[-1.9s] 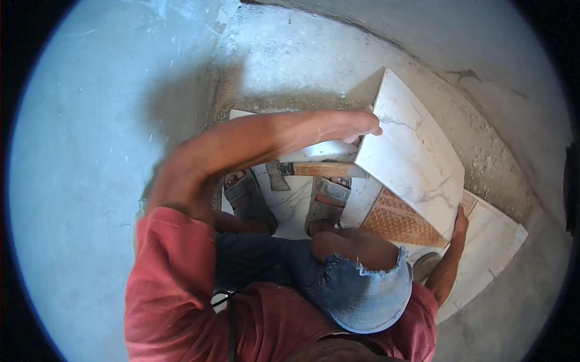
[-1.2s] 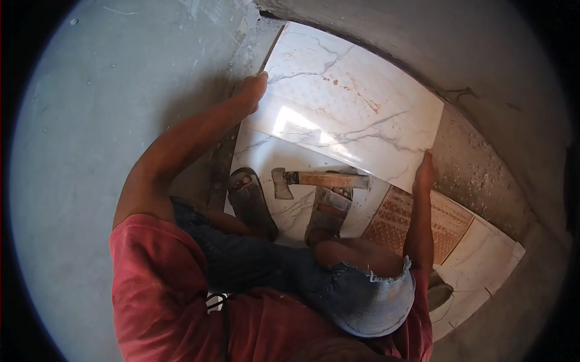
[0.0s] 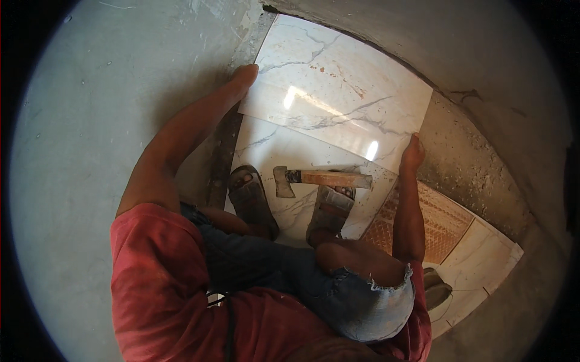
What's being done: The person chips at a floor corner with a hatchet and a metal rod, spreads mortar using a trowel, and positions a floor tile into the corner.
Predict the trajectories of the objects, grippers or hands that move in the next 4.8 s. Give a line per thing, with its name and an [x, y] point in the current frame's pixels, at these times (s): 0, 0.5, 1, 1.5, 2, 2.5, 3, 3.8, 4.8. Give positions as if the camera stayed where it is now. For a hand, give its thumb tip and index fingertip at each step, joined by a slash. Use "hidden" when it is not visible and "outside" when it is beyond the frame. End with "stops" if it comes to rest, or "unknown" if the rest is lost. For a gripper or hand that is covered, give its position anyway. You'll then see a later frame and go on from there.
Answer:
left hand: [255, 66]/[253, 70] [262, 66]/[263, 71] [246, 70]/[247, 71] [243, 81]/[251, 72] [260, 72]/[260, 71] [260, 82]/[254, 78] [259, 84]/[253, 78] [258, 81]/[253, 81] [256, 84]/[254, 86]
right hand: [417, 131]/[411, 134] [414, 134]/[415, 138] [412, 127]/[407, 129] [405, 139]/[407, 138] [410, 138]/[414, 141] [408, 136]/[411, 138] [409, 138]/[408, 134] [406, 137]/[406, 133] [409, 143]/[406, 145]

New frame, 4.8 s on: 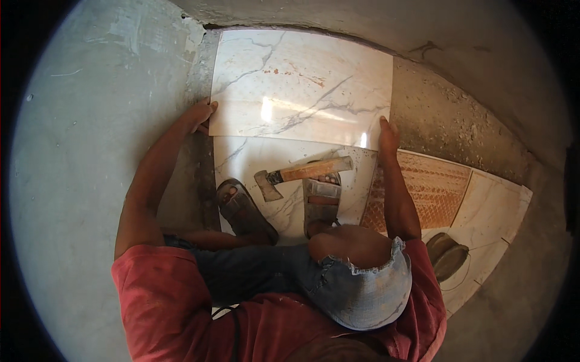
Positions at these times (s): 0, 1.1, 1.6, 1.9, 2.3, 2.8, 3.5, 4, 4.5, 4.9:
white marble-patterned floor tile: [304, 87] [300, 104] [306, 108] [309, 110] [314, 109] [304, 103] stops
hatchet with wooden handle: [299, 172] [299, 172] [300, 170] [288, 184] [291, 187] [291, 187] [294, 180] [318, 151] [354, 104] [249, 105]
metal rod chisel: [335, 225] [335, 225] [335, 225] [335, 225] [335, 225] [335, 225] [262, 44] [233, 39] [251, 42] [249, 40]
left hand: [219, 100]/[218, 102] [221, 115]/[218, 126] [222, 120]/[216, 131] [228, 122]/[221, 131] [229, 121]/[218, 131] [230, 143]/[217, 144] [266, 54]/[258, 59] [242, 29]/[242, 27] [257, 29]/[256, 25] [259, 26]/[259, 23]
right hand: [383, 116]/[381, 119] [383, 126]/[389, 129] [332, 168]/[336, 146] [317, 194]/[317, 187] [389, 241]/[391, 243] [350, 246]/[353, 245] [295, 189]/[291, 173] [320, 168]/[314, 147] [334, 128]/[327, 104] [267, 91]/[255, 63]

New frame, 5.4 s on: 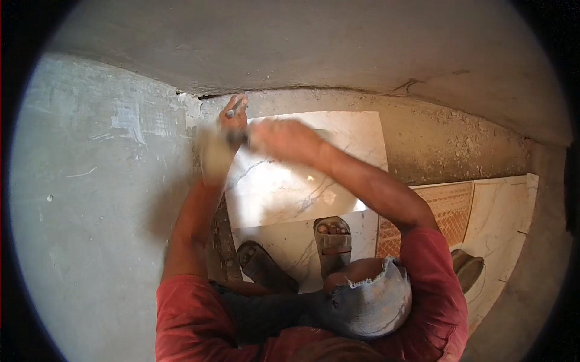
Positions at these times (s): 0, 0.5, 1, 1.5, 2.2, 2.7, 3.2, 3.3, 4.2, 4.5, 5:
hatchet with wooden handle: [246, 139] [237, 150] [304, 155] [320, 163] [319, 170] [319, 171] [307, 166] [307, 166] [283, 159] [286, 148] [285, 135]
metal rod chisel: [237, 107] [236, 106] [229, 100] [239, 109] [250, 116] [270, 112] [268, 110] [261, 114] [256, 115] [256, 110] [254, 104]
left hand: [245, 99]/[244, 96] [244, 102]/[243, 100] [239, 94]/[234, 92] [239, 114]/[237, 106] [249, 122]/[251, 114] [268, 123]/[270, 120] [261, 115]/[266, 112] [254, 117]/[260, 114] [245, 114]/[252, 110] [244, 110]/[250, 109] [242, 108]/[250, 105]
right hand: [253, 150]/[252, 138] [256, 150]/[260, 140] [303, 166]/[310, 159] [317, 176]/[325, 167] [315, 184]/[325, 177] [315, 185]/[324, 177] [306, 177]/[314, 164] [307, 177]/[314, 162] [289, 165]/[287, 153] [291, 153]/[289, 143] [287, 145]/[293, 132]

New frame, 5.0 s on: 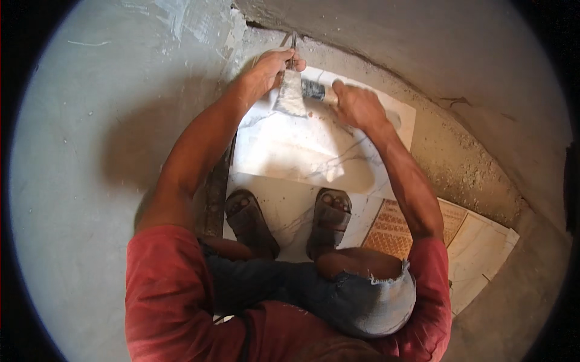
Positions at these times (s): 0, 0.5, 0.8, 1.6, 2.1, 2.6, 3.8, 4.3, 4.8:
hatchet with wooden handle: [325, 94] [339, 131] [340, 135] [336, 117] [330, 83] [334, 116] [310, 129] [322, 131] [303, 134]
metal rod chisel: [293, 54] [287, 67] [291, 61] [296, 54] [296, 59] [296, 63] [290, 54] [277, 62] [270, 55]
left hand: [291, 50]/[298, 52] [291, 58]/[295, 61] [293, 55]/[298, 57] [299, 39]/[303, 43] [303, 43]/[309, 49] [302, 61]/[306, 64] [289, 46]/[294, 49] [287, 68]/[285, 73] [269, 51]/[274, 51]
right hand: [328, 105]/[339, 95] [337, 138]/[345, 124] [340, 145]/[349, 133] [332, 113]/[337, 96] [333, 96]/[337, 87] [336, 126]/[341, 120] [313, 118]/[316, 106] [326, 142]/[333, 133] [310, 133]/[308, 118]

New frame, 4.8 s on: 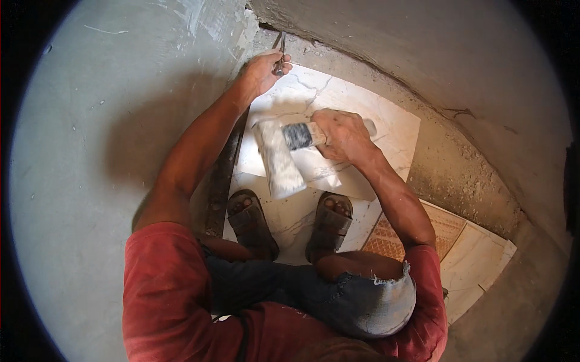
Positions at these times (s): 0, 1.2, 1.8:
hatchet with wooden handle: [310, 135] [337, 122] [321, 100]
left hand: [280, 51]/[285, 51] [293, 58]/[297, 59] [291, 60]/[296, 58]
right hand: [317, 134]/[316, 119] [334, 131]/[343, 126] [329, 112]/[329, 104]

